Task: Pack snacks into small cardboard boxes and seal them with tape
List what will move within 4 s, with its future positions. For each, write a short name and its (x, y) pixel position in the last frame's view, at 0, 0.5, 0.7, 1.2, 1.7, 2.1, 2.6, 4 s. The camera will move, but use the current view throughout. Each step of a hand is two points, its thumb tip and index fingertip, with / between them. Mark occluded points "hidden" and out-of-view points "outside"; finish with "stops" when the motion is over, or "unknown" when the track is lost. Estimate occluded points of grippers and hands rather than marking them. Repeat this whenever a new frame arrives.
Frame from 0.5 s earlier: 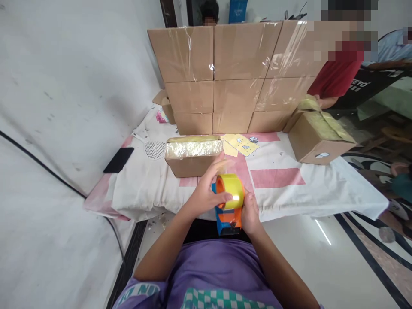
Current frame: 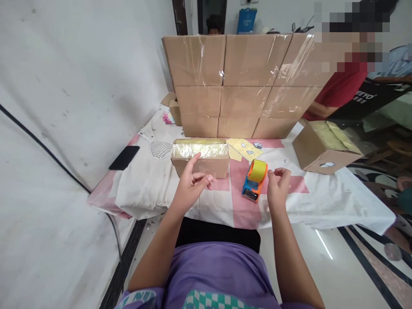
small taped cardboard box: (200, 158) (200, 158) (200, 158) (199, 154) (201, 151) (201, 150) (196, 150) (186, 153)
small white sticker: hidden hidden hidden (243, 144) (243, 144) (245, 142) (242, 149) (220, 158)
left hand: (211, 174)/(200, 153) (190, 166)/(168, 149) (198, 161)/(196, 146) (198, 166)/(202, 157) (199, 164)/(204, 154) (199, 162)/(204, 152) (188, 163)/(195, 153) (166, 150)/(164, 145)
right hand: (268, 168)/(271, 169) (205, 146)/(205, 151) (199, 140)/(201, 145) (253, 133)/(251, 135) (252, 152)/(248, 152) (246, 145)/(243, 145) (243, 150)/(243, 155) (218, 170)/(214, 157)

